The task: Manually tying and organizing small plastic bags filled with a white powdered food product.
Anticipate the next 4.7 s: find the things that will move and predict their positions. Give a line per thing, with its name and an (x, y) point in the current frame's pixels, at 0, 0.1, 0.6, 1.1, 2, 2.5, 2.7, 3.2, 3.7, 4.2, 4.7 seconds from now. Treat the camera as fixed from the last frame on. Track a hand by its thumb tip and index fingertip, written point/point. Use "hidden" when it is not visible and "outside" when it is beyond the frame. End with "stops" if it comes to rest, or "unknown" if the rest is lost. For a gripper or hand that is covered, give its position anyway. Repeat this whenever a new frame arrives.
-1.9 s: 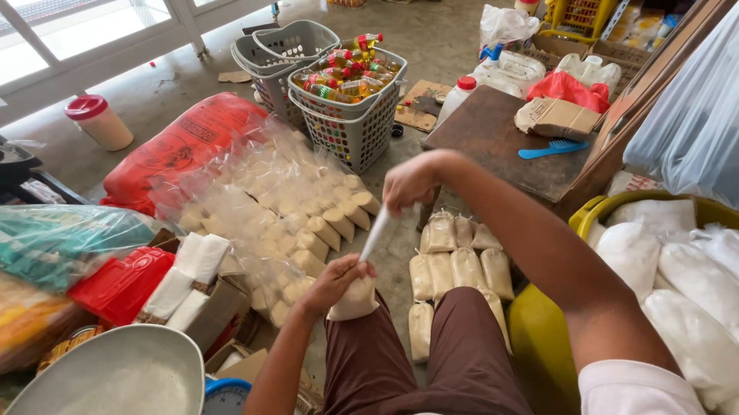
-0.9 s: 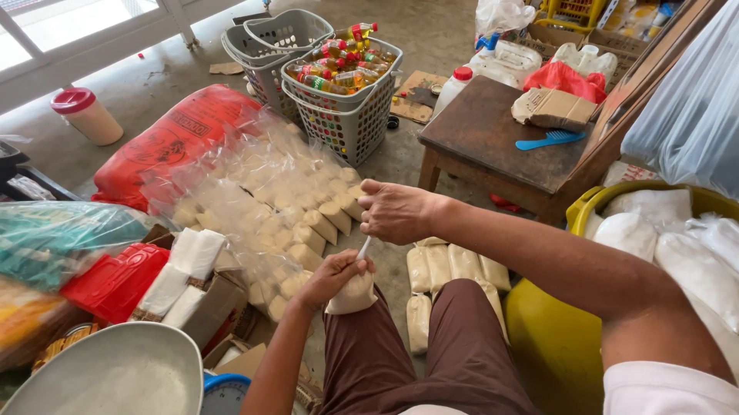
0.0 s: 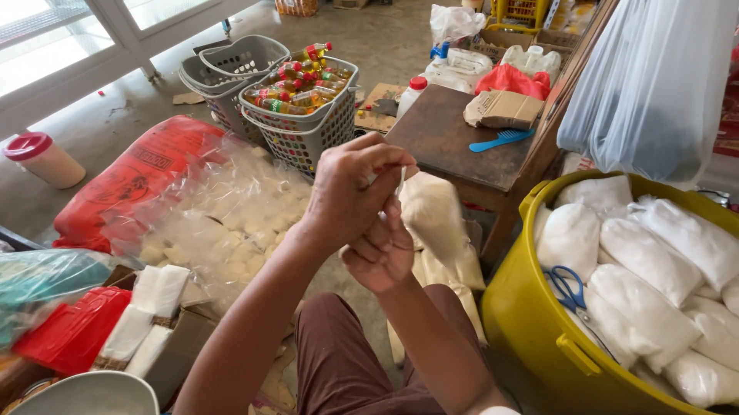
small clear plastic bag of cream-colored powder: (434, 217) (458, 238) (308, 268) (334, 329) (334, 330) (333, 337) (323, 336) (319, 324) (320, 321) stops
left hand: (404, 172)/(407, 161) (398, 174)/(410, 166) (311, 251)/(305, 250) (320, 298)/(316, 297) (325, 308)/(323, 302) (312, 314)/(314, 312) (312, 312)/(311, 307) (313, 297)/(310, 291) (315, 289)/(310, 286) (316, 286)/(314, 281) (318, 277)/(316, 271)
right hand: (397, 203)/(378, 202) (396, 201)/(386, 217) (324, 241)/(325, 257) (335, 276)/(341, 290) (327, 299)/(339, 296) (356, 268)/(354, 284) (324, 319)/(318, 306) (319, 302)/(319, 294) (318, 284)/(320, 281) (321, 286)/(321, 279) (322, 279)/(326, 275)

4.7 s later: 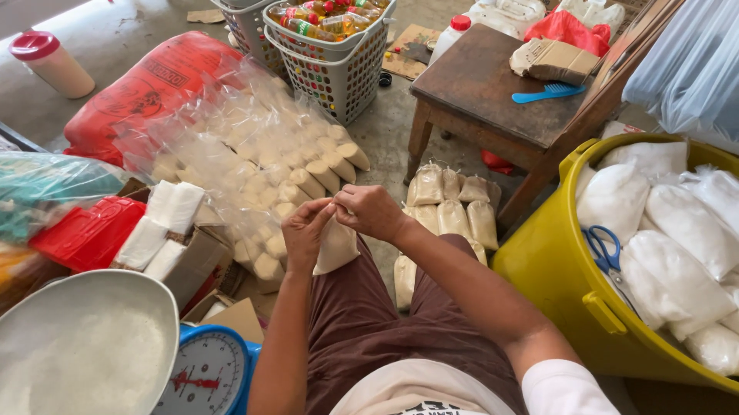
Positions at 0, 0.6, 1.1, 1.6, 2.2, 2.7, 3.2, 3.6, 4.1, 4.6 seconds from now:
small clear plastic bag of cream-colored powder: (335, 246) (342, 235) (348, 235) (346, 235) (349, 230) (353, 250) (365, 246) (361, 237) (380, 242) (365, 232)
left hand: (332, 207)/(330, 201) (336, 203)/(333, 199) (352, 211)/(345, 197) (351, 204)/(347, 197) (368, 235)/(351, 192) (372, 246)/(357, 219) (383, 243)/(364, 212) (355, 227)/(359, 217) (340, 224)/(358, 203) (372, 229)/(365, 216)
right hand: (338, 207)/(342, 205) (339, 201)/(349, 196) (349, 201)/(353, 193) (355, 196)/(358, 193) (355, 197)/(360, 193) (370, 184)/(377, 182) (362, 178)/(372, 176) (390, 218)/(385, 197) (387, 260)/(378, 244) (374, 242)/(370, 235)

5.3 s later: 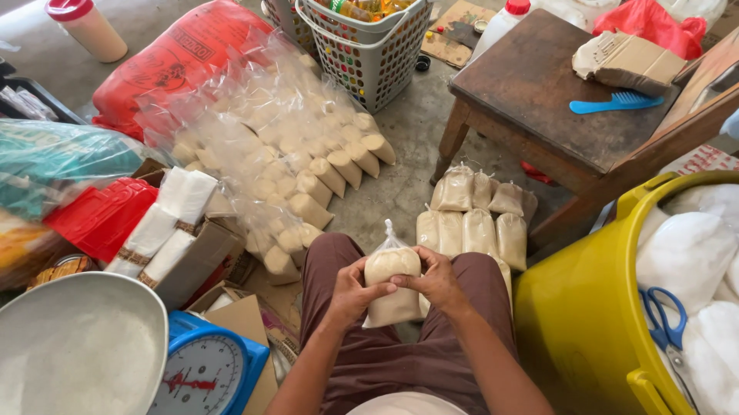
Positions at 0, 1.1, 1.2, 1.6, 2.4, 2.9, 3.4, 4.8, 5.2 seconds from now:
small clear plastic bag of cream-colored powder: (391, 284) (372, 259) (372, 257) (378, 199) (370, 233) (389, 246) (398, 263) (446, 244) (488, 214)
left hand: (393, 287)/(390, 261) (361, 247)/(345, 233) (353, 243)/(347, 231) (320, 220)/(347, 200) (361, 234)/(359, 217) (399, 252)/(392, 232) (398, 249)/(384, 220) (419, 236)/(405, 221) (414, 249)/(419, 247)
right hand: (393, 281)/(396, 259) (424, 277)/(393, 255) (406, 279)/(391, 251) (404, 220)/(403, 202) (385, 262)/(395, 243) (398, 265)/(403, 242) (403, 256)/(407, 236) (464, 245)/(459, 250) (494, 213)/(494, 217)

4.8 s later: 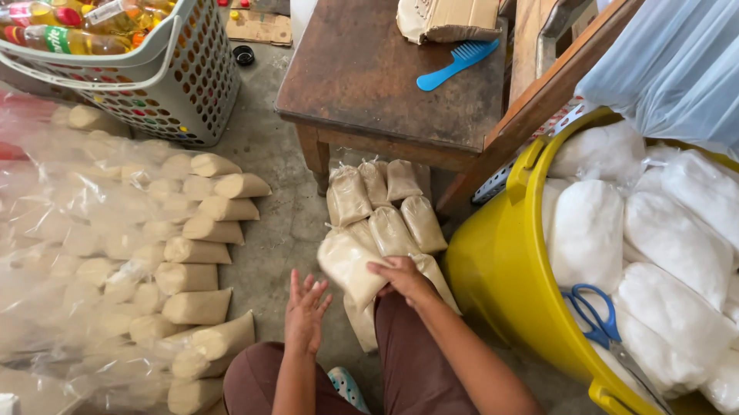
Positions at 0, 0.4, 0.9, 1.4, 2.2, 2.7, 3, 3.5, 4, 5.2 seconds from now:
small clear plastic bag of cream-colored powder: (351, 265) (379, 197) (370, 179) stops
small clear plastic bag of cream-colored powder: (225, 338) (225, 338) (225, 338) (225, 338) (225, 338) (225, 338) (217, 338) (202, 349) outside outside
left hand: (316, 286)/(295, 270) (319, 299)/(324, 289) (322, 301)/(324, 291) (338, 414)/(334, 401) (245, 370)/(238, 367) (165, 344)/(132, 320) (183, 323)/(187, 320) (201, 315)/(201, 318) (89, 364)/(88, 360) outside
right hand: (367, 266)/(366, 268) (383, 198)/(385, 200) (390, 225)/(393, 210) (348, 263)/(345, 243) outside (288, 320)/(282, 305) (305, 338)/(298, 328) (299, 342)/(292, 333) (139, 318)/(116, 271) outside

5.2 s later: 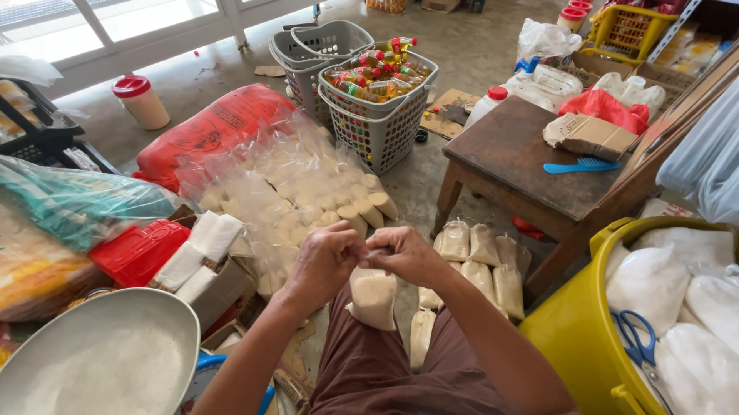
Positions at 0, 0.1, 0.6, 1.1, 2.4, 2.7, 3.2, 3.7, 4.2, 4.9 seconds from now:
small clear plastic bag of cream-colored powder: (372, 296) (370, 291) (357, 273) (361, 289) (357, 310) stops
left hand: (360, 257)/(363, 252) (358, 248)/(363, 239) (291, 261)/(315, 213) (369, 277)/(386, 265) (363, 270)/(362, 286) (372, 270)/(371, 287) (368, 273)/(367, 290) stops
right hand: (362, 266)/(359, 258) (362, 253)/(364, 250) (342, 232)/(344, 228) (341, 202)/(343, 198) (452, 168)/(407, 155) (408, 229)/(394, 188) (405, 202)/(406, 197) (393, 186)/(393, 181) (383, 262)/(392, 261) (419, 191)/(436, 168)

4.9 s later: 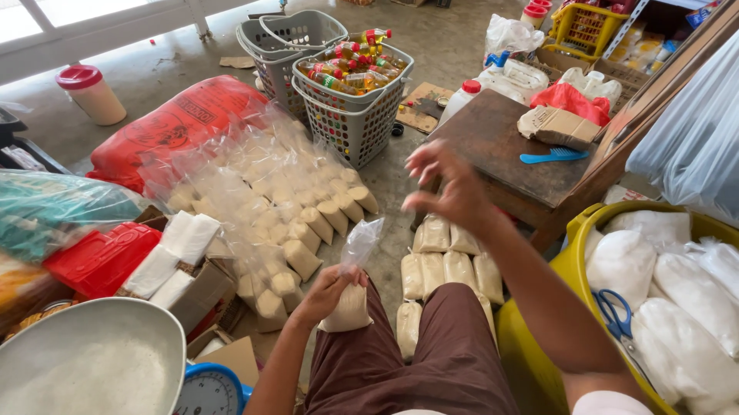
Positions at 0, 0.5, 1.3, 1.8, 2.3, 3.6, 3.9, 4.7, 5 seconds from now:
small clear plastic bag of cream-colored powder: (345, 307) (347, 306) (348, 305) (347, 296) (351, 298) (363, 310) (353, 310) (362, 310) (364, 309)
left hand: (354, 270)/(352, 287) (359, 271)/(355, 287) (360, 274)/(364, 281) (350, 262)/(351, 275) (354, 269)/(360, 275) (383, 282)/(381, 295) (370, 275)/(368, 290) (378, 286)/(377, 295) (381, 289)/(378, 296)
right hand: (409, 182)/(424, 158) (378, 245)/(355, 228) (346, 245)/(332, 252) (395, 172)/(379, 141) (357, 227)/(354, 242) (393, 267)/(405, 253) (401, 228)/(402, 217) (387, 281)/(405, 271) (401, 263)/(415, 260)

